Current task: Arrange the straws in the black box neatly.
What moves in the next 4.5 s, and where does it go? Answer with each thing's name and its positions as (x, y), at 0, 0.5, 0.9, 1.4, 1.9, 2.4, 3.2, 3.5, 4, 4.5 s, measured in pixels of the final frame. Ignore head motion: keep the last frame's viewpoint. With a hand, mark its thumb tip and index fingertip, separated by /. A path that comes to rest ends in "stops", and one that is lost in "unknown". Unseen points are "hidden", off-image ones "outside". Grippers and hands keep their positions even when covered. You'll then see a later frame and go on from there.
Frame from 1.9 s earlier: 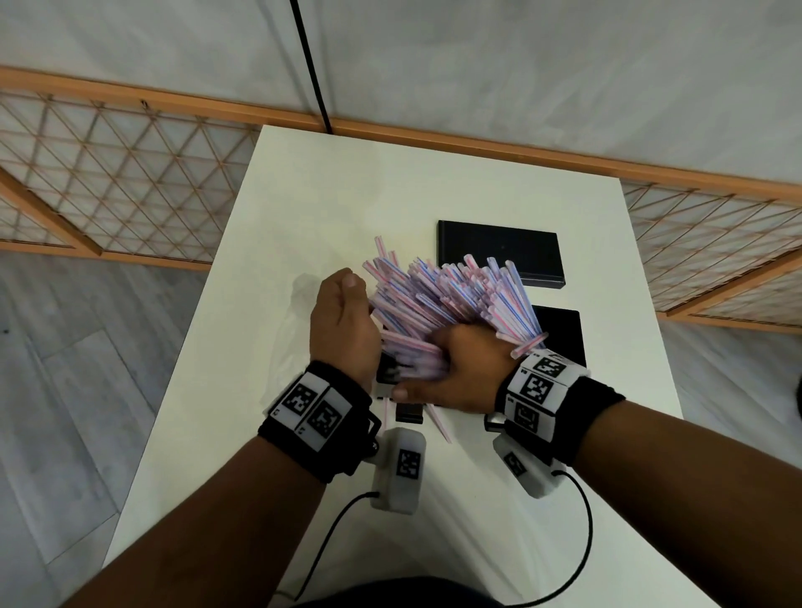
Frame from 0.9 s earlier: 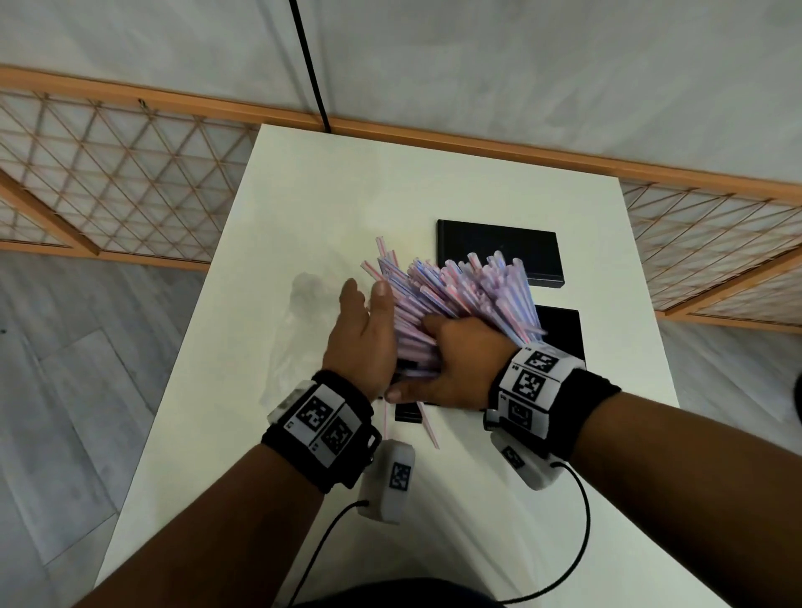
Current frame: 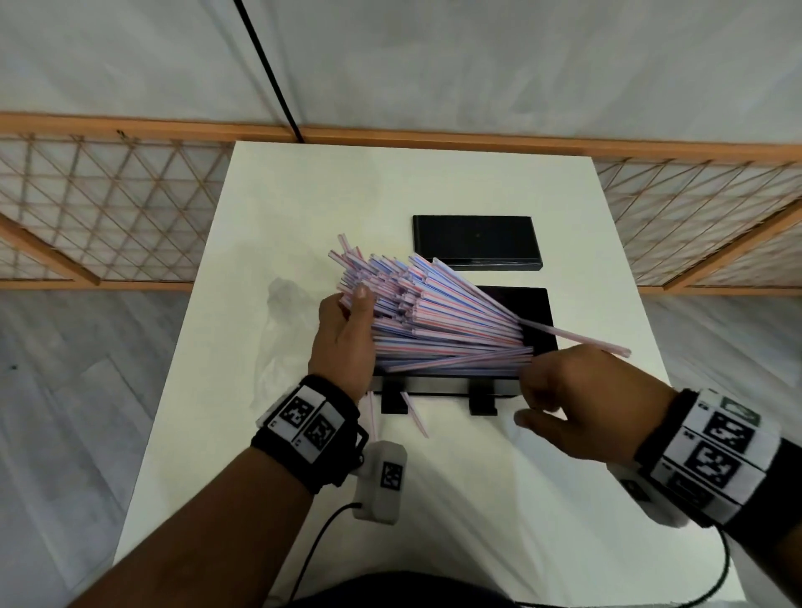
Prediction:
large bundle of pink and blue striped straws: (432, 317) (425, 318) (407, 318) (427, 325) (433, 325) (432, 323) stops
single striped straw: (574, 337) (561, 360) (411, 329) (471, 356) hidden hidden hidden hidden hidden hidden
single striped straw: (415, 415) (415, 415) (415, 415) (415, 415) (411, 407) (412, 411) (441, 321) hidden hidden hidden
left hand: (363, 274)/(358, 293) (353, 287)/(361, 308) (354, 284)/(363, 309) (450, 383)/(356, 287) (404, 318)/(361, 299) (392, 314)/(353, 299) (314, 334)/(342, 342) (368, 400)/(365, 397) (375, 428)/(367, 415) (383, 436)/(379, 442)
right hand: (514, 414)/(546, 412) (533, 363)/(583, 361) (435, 329)/(433, 298) (434, 434)/(441, 430) (417, 418)/(419, 411) (417, 430)/(426, 434) (478, 344)/(481, 333) (451, 400)/(470, 379) (455, 386)/(468, 372) (455, 389)/(462, 374)

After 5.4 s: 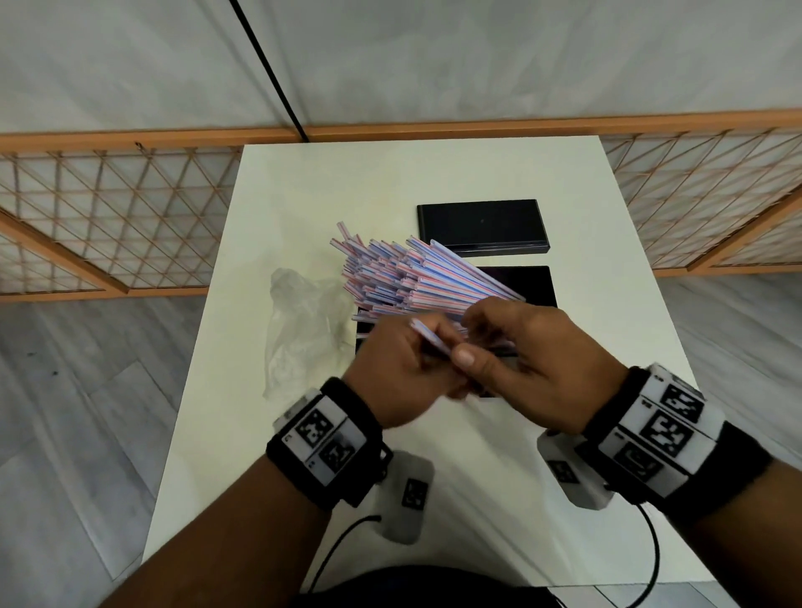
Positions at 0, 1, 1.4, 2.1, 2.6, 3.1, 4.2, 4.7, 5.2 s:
large bundle of pink and blue striped straws: (424, 286) (428, 297) (432, 295) (435, 298) (429, 299) (429, 298) (416, 291) (422, 292) (432, 282)
left hand: (465, 370)/(463, 364) (360, 238)/(349, 265) (371, 252)/(347, 264) (356, 238)/(343, 263) (365, 254)/(355, 276) (368, 256)/(378, 280) (336, 229)/(332, 233) (356, 238)/(345, 249) (367, 252)/(380, 277)
right hand: (460, 344)/(470, 345) (456, 335)/(471, 345) (449, 335)/(469, 341) (428, 340)/(450, 340) (429, 342)/(438, 343) (412, 360)/(412, 333) (387, 362)/(395, 331) (388, 362)/(407, 335) (381, 355)/(414, 330)

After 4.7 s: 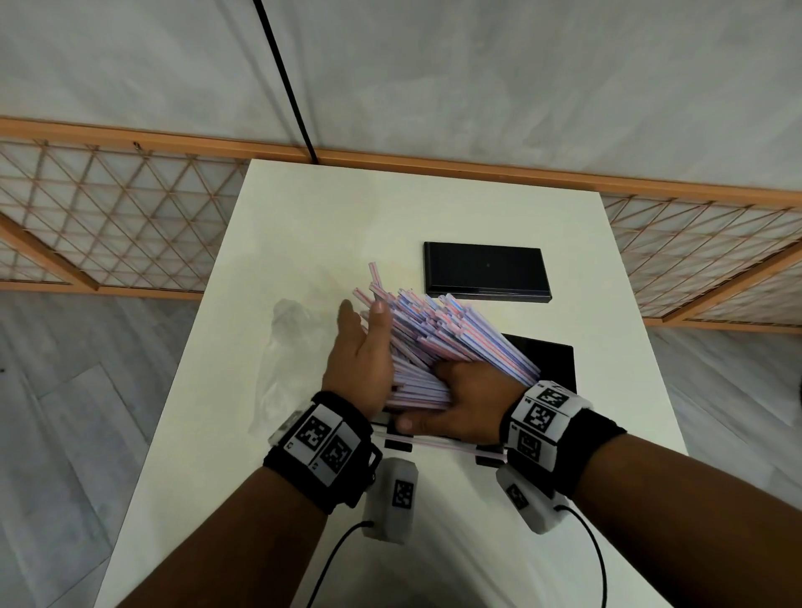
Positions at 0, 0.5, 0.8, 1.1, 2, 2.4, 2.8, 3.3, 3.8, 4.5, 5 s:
large bundle of pink and blue striped straws: (439, 347) (450, 337) (441, 349) (443, 350) (448, 365) (435, 356) (441, 355) (441, 355) (441, 355) (433, 376) (440, 363)
small handful of striped straws: hidden hidden hidden hidden (397, 312) (387, 318) (403, 293) (472, 244) (483, 291) (470, 356) hidden
left hand: (379, 287)/(359, 290) (386, 301)/(392, 322) (392, 329)/(396, 330) (405, 354)/(402, 325) (383, 277)/(400, 290) (353, 223)/(375, 271) (403, 140)/(430, 224) outside/(487, 124) (480, 122)/(526, 142) (363, 274)/(378, 285) (419, 295)/(421, 302)
right hand: (399, 420)/(415, 386) (392, 412)/(422, 380) (415, 392)/(442, 396) (436, 383)/(469, 409) (468, 389)/(498, 330) (427, 393)/(455, 314) (404, 344)/(432, 256) (423, 244)/(446, 282) (450, 289)/(499, 340) (461, 373)/(484, 369) (430, 408)/(456, 329)

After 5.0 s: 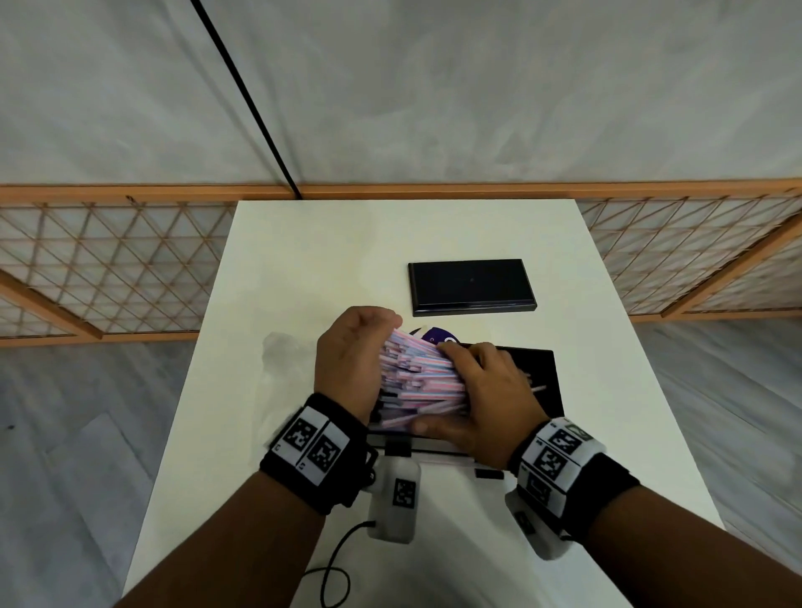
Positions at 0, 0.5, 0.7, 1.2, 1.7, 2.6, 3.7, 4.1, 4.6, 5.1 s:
large bundle of pink and blue striped straws: (424, 381) (428, 373) (427, 384) (433, 398) (433, 398) (454, 400) (423, 394) (425, 404) stops
left hand: (395, 317)/(398, 324) (375, 312)/(394, 328) (380, 326)/(386, 337) (418, 358)/(404, 356) (436, 339)/(433, 353) (458, 336)/(459, 341) (384, 342)/(385, 357) (371, 326)/(377, 352) (379, 354)/(388, 359) (364, 341)/(359, 355)
right hand: (415, 426)/(438, 346) (385, 401)/(419, 351) (405, 419)/(440, 358) (418, 455)/(439, 363) (430, 466)/(432, 368) (442, 458)/(443, 365) (384, 434)/(420, 381) (390, 455)/(421, 392) (409, 467)/(425, 396) (414, 466)/(425, 395)

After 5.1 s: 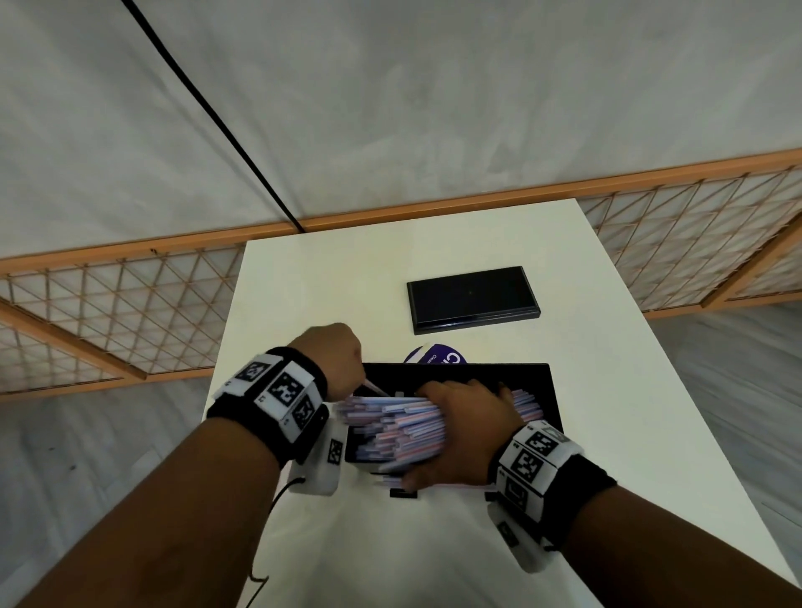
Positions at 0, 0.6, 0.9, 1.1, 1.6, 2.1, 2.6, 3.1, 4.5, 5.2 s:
large bundle of pink and blue striped straws: (419, 429) (404, 425) (386, 406) (389, 406) (418, 412) (422, 411) (417, 410) (416, 406) (417, 419) (418, 420)
left hand: (351, 367)/(350, 380) (338, 363)/(350, 392) (325, 347)/(346, 386) (327, 343)/(344, 386) (353, 344)/(364, 349) (340, 356)/(339, 364) (348, 363)/(331, 361) (344, 356)/(327, 349) (362, 359)/(351, 363) (365, 366)/(380, 381)
right hand: (401, 491)/(417, 416) (381, 487)/(391, 410) (349, 457)/(391, 408) (351, 458)/(390, 395) (423, 479)/(440, 420) (429, 448)/(463, 424) (418, 442)/(448, 414) (406, 446)/(435, 413) (405, 479)/(452, 417) (421, 438)/(437, 402)

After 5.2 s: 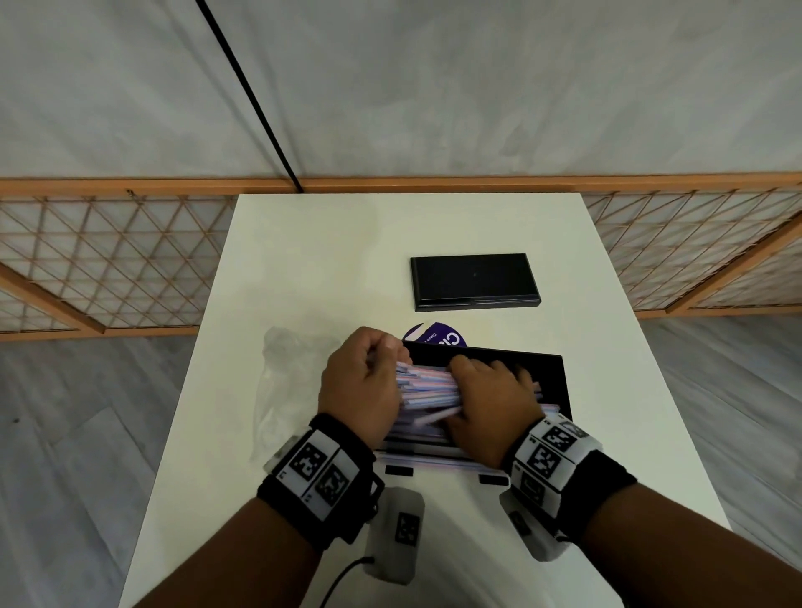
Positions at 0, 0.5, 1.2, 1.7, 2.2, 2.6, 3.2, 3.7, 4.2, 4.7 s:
large bundle of pink and blue striped straws: (432, 395) (437, 402) (436, 399) (454, 407) (454, 411) stops
left hand: (387, 336)/(399, 353) (390, 339)/(371, 319) (395, 347)/(367, 335) (443, 463)/(442, 379) (436, 450)/(432, 401) (439, 461)/(437, 404) (442, 458)/(440, 395) (439, 457)/(435, 406) stops
right hand: (432, 413)/(448, 379) (419, 439)/(449, 375) (413, 399)/(441, 388) (446, 484)/(456, 395) (458, 474)/(461, 402) (458, 476)/(462, 410) (456, 473)/(464, 410) (461, 472)/(467, 417) (462, 473)/(468, 427) (464, 471)/(473, 432)

